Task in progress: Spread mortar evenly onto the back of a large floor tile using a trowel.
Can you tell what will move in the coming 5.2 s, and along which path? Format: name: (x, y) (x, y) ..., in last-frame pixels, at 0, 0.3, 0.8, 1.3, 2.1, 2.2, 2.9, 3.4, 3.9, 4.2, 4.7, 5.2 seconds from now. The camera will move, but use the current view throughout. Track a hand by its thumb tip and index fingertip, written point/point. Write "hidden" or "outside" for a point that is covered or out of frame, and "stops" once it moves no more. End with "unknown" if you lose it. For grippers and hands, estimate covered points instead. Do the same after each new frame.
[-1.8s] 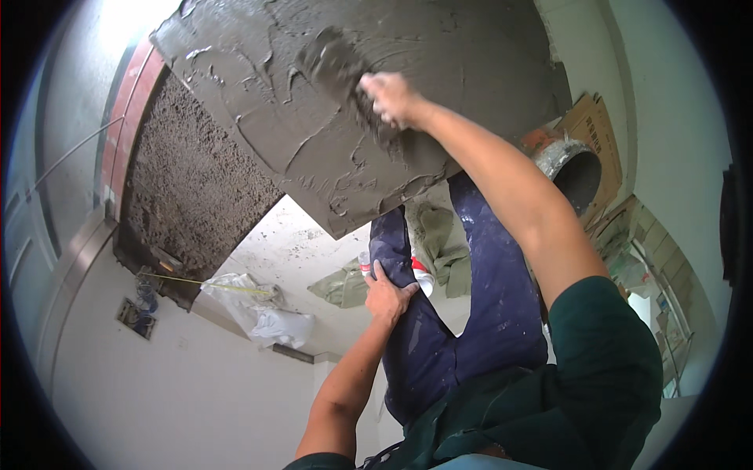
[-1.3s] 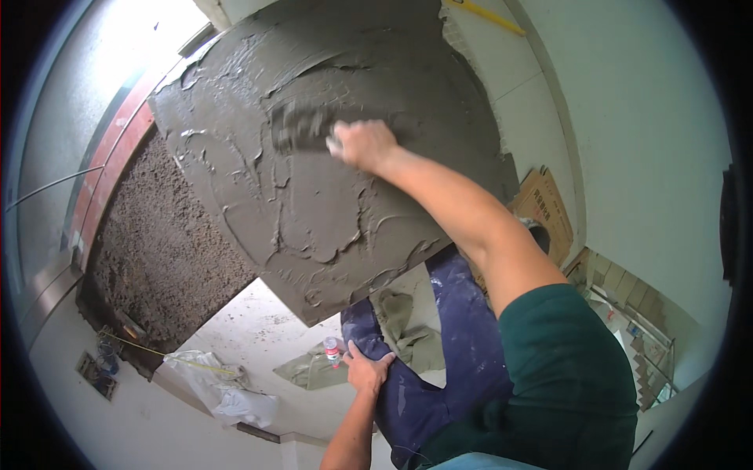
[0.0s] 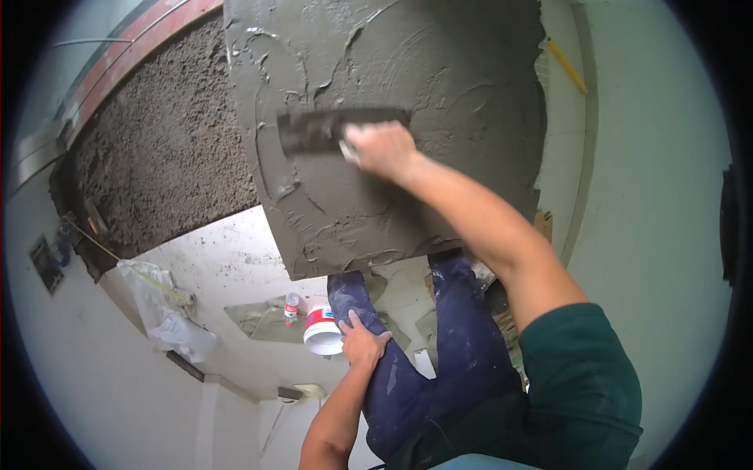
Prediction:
steel trowel: (335, 132) (435, 18) (537, 43) (530, 48) (543, 77) (553, 87) (530, 188) (519, 229) (505, 233) (501, 245) (500, 125) (477, 141)
left hand: (389, 336)/(348, 314) (389, 337)/(347, 314) (400, 332)/(353, 311) (400, 336)/(355, 313) (398, 332)/(354, 307) (398, 331)/(354, 306) (398, 329)/(356, 301) (383, 330)/(342, 301) (375, 331)/(336, 298) (368, 335)/(329, 301) (380, 336)/(340, 307) (397, 334)/(355, 311)
right hand: (345, 150)/(360, 143) (423, 26)/(431, 31) (550, 35)/(541, 49) (537, 33)/(540, 48) (549, 79)/(548, 88) (559, 88)/(554, 97) (537, 192)/(531, 204) (531, 229)/(527, 242) (511, 243)/(502, 250) (503, 253)/(494, 260) (506, 131)/(501, 143) (481, 111)/(480, 128)

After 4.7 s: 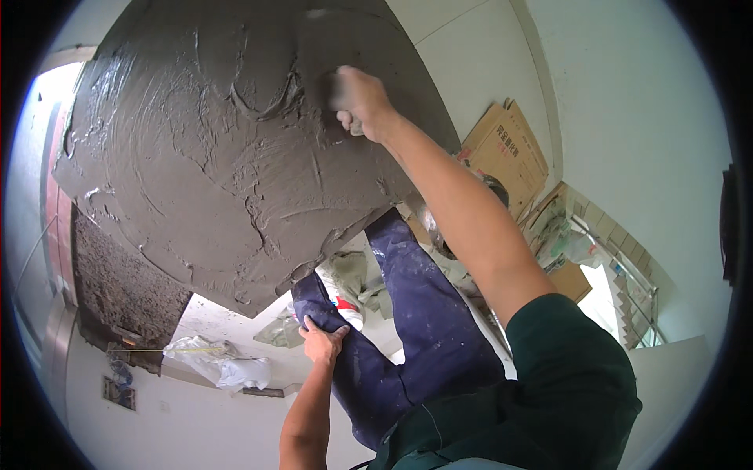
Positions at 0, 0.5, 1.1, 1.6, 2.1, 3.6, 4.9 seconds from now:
steel trowel: (327, 73) (291, 126) (312, 270) (304, 270) (204, 245) outside (201, 267)
left hand: (347, 330)/(304, 317) (363, 323)/(319, 314) (360, 335)/(319, 324) (352, 344)/(315, 330) (351, 336)/(314, 324) (365, 317)/(322, 306) unknown
right hand: (341, 73)/(342, 92) (266, 95)/(286, 108) (328, 284)/(338, 268) (321, 285)/(326, 273) (221, 252)/(225, 243) outside (196, 273)/(212, 259)

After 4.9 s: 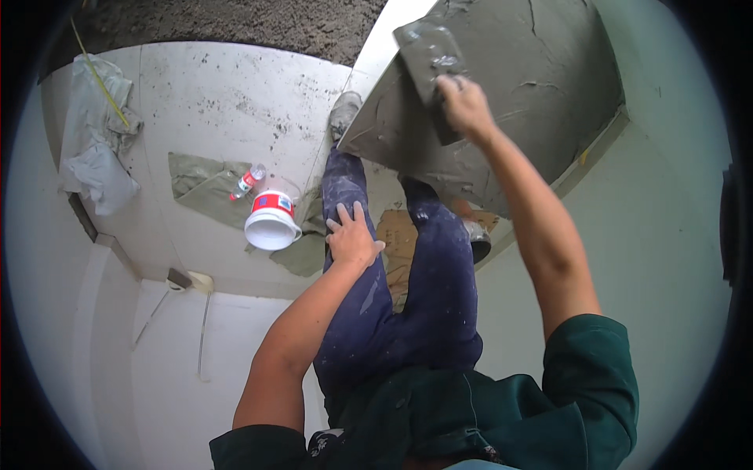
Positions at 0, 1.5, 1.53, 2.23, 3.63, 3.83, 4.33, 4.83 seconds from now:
steel trowel: (432, 78) (495, 241) (496, 233) (470, 282) hidden hidden (533, 244) (533, 244)
large mortar-coated floor tile: (500, 82) (500, 82) (500, 82) (500, 82) (472, 97) (464, 98) (455, 98) (468, 87)
right hand: (440, 78)/(443, 92) (472, 232)/(460, 224) (476, 226)/(464, 220) (421, 267)/(425, 267) (494, 211)/(478, 206) (476, 217)/(462, 211) (453, 220)/(443, 217) (448, 218)/(440, 220)

